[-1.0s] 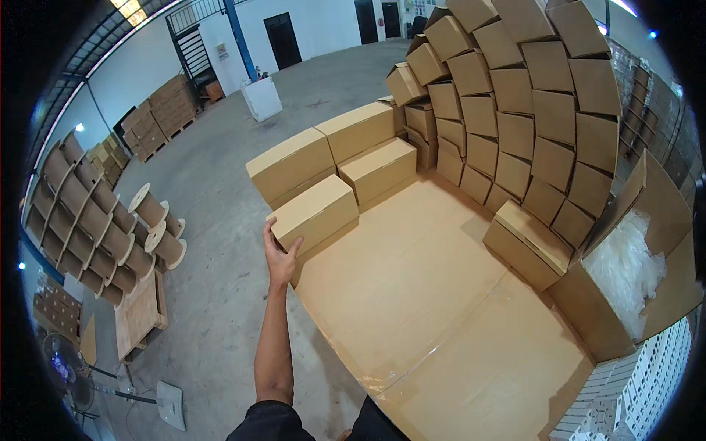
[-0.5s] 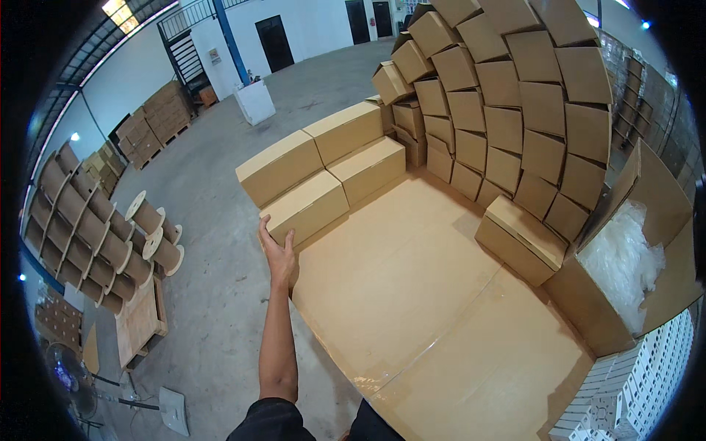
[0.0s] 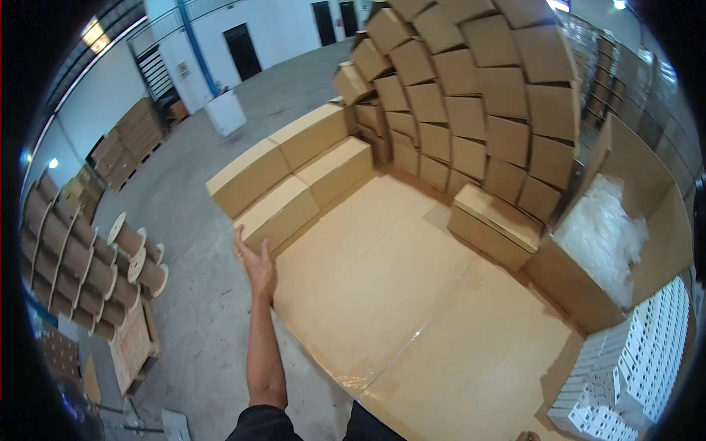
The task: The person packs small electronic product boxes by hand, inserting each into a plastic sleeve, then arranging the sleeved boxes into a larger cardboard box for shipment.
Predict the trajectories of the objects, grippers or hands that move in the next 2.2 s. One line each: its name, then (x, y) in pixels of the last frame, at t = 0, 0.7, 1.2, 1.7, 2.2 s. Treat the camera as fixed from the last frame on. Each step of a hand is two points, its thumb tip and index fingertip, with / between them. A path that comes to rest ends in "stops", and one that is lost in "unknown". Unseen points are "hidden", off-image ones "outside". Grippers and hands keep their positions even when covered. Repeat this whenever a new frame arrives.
left hand: (267, 240)/(241, 226) (443, 218)/(442, 182) (475, 230)/(486, 195) (472, 198)/(476, 184) (467, 230)/(484, 203)

